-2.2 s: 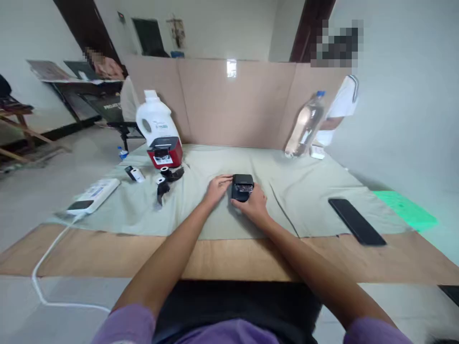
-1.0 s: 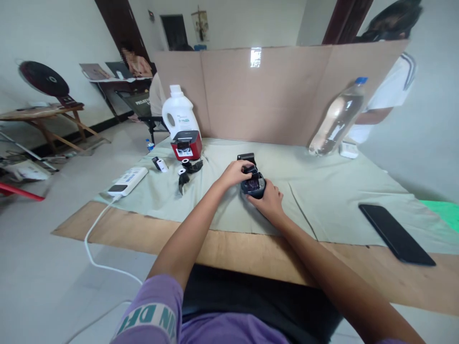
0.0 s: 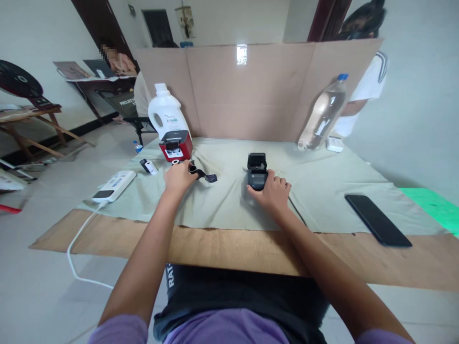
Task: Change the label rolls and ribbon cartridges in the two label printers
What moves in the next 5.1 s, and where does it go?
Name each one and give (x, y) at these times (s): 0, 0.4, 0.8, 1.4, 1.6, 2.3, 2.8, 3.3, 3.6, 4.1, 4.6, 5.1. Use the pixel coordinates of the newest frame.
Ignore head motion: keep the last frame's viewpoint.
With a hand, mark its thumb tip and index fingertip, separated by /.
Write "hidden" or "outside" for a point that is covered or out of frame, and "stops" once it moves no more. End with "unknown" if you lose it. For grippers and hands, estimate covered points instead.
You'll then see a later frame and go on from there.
thin black label roll: (194, 170) (184, 177) (183, 180) stops
black label roll with white core: hidden hidden hidden (167, 177) (166, 175) (247, 160) (256, 170) (254, 174) (254, 174) hidden hidden hidden
left hand: (195, 174)/(192, 167) (185, 177)/(186, 169) (183, 180)/(179, 173) (173, 176)/(173, 172) (170, 176)/(169, 172) (247, 163)/(238, 153) (240, 180)/(244, 166) (247, 183)/(254, 179) (249, 182)/(255, 179) (249, 181)/(255, 178) (251, 180)/(255, 179) (250, 187)/(256, 186)
right hand: (250, 186)/(268, 173) (243, 192)/(257, 179) (243, 192)/(257, 179) (244, 192)/(257, 180) (244, 193)/(257, 180) (242, 158)/(244, 162) (258, 169)/(257, 170) (256, 169)/(252, 166) (256, 172)/(253, 171) (256, 173)/(253, 171) (263, 158)/(258, 152) (260, 173)/(254, 170)

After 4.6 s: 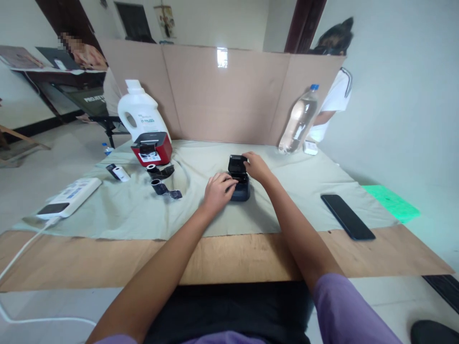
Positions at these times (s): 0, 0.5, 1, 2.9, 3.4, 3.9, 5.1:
small black label printer: (240, 184) (240, 187) (240, 184) (273, 152) stops
red and black label printer: (152, 150) (152, 150) (152, 150) (152, 150) (153, 147) (195, 133) (217, 165)
left hand: (235, 184)/(239, 183) (234, 191)/(240, 189) (232, 196)/(239, 189) (129, 133)/(127, 128) (138, 147)/(136, 145) (188, 133)/(188, 131) (207, 171)/(200, 161)
right hand: (246, 161)/(241, 155) (244, 176)/(238, 173) (241, 181)/(239, 172) (244, 149)/(250, 139) unknown

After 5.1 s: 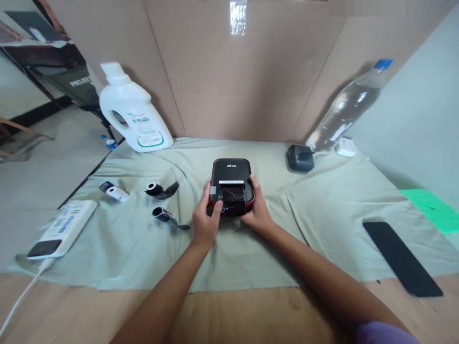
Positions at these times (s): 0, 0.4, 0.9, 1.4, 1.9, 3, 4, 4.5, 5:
red and black label printer: (232, 186) (230, 189) (223, 194) (217, 200) (224, 196) (224, 200) (221, 194) (219, 192) (223, 189)
black label roll with white core: (154, 190) (154, 190) (154, 190) (154, 190) (154, 190) (154, 190) (154, 192) (155, 194) (149, 179)
wide black label roll: hidden hidden hidden hidden hidden (231, 198) (88, 217) (116, 222) (116, 222)
left hand: (220, 200)/(210, 182) (214, 198)/(212, 182) (212, 197)/(212, 181) (213, 199)/(213, 182) (210, 199)/(215, 186) (213, 195)/(218, 191) unknown
right hand: (233, 211)/(251, 175) (236, 210)/(250, 178) outside unknown

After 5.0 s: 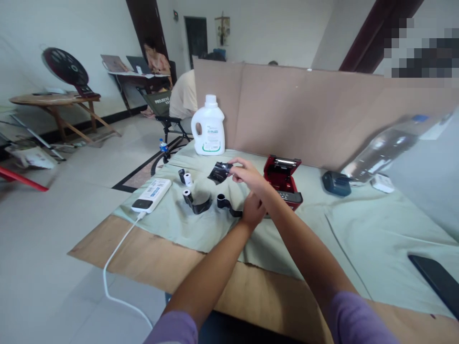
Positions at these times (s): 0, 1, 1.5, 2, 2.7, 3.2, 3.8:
red and black label printer: (283, 187) (289, 197) (289, 197) (289, 197) (289, 197) (289, 197) (288, 193)
black label roll with white core: (222, 171) (285, 166) (287, 168) (287, 167) (284, 169) (278, 185) (284, 193)
left hand: (268, 196)/(271, 189) (282, 161)/(276, 157) (290, 161)/(280, 149) (290, 161)/(282, 152) (286, 166)/(281, 157) (274, 169)/(271, 167) (283, 192)/(284, 192)
right hand: (230, 170)/(228, 166) (292, 170)/(293, 164) (295, 170)/(298, 165) (297, 167)/(299, 165) (293, 170)/(293, 170) (283, 184)/(280, 181) (292, 177)/(288, 178)

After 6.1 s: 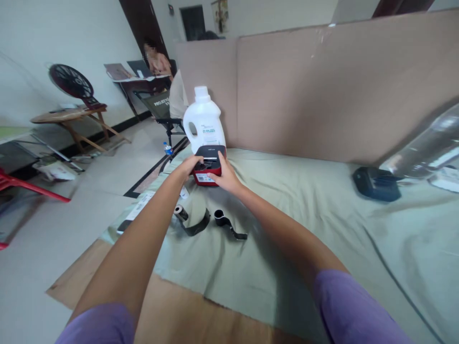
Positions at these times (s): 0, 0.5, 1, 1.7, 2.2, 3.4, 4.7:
small black label printer: (377, 183) (377, 183) (376, 186) (345, 195) (315, 213) (311, 215) (312, 215)
red and black label printer: (209, 165) (214, 168) (220, 170) (213, 169) stops
right hand: (207, 175)/(218, 150) (335, 188)/(352, 170) (366, 192)/(404, 186) (341, 205)/(356, 196) (308, 226)/(331, 213) (303, 232)/(322, 211) (303, 232)/(324, 210)

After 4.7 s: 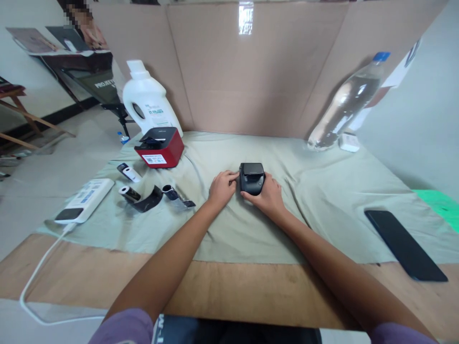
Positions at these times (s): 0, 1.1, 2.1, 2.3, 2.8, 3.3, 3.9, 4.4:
black label roll with white core: hidden (251, 168) (141, 192) (140, 220) (154, 220) stops
wide black label roll: (130, 194) (130, 194) (130, 194) (130, 194) (130, 194) (140, 183) (153, 168) (247, 175)
left hand: (233, 181)/(242, 174) (246, 163)/(246, 164) (154, 189)/(139, 185) (152, 218)/(143, 208) (139, 216)/(128, 202) unknown

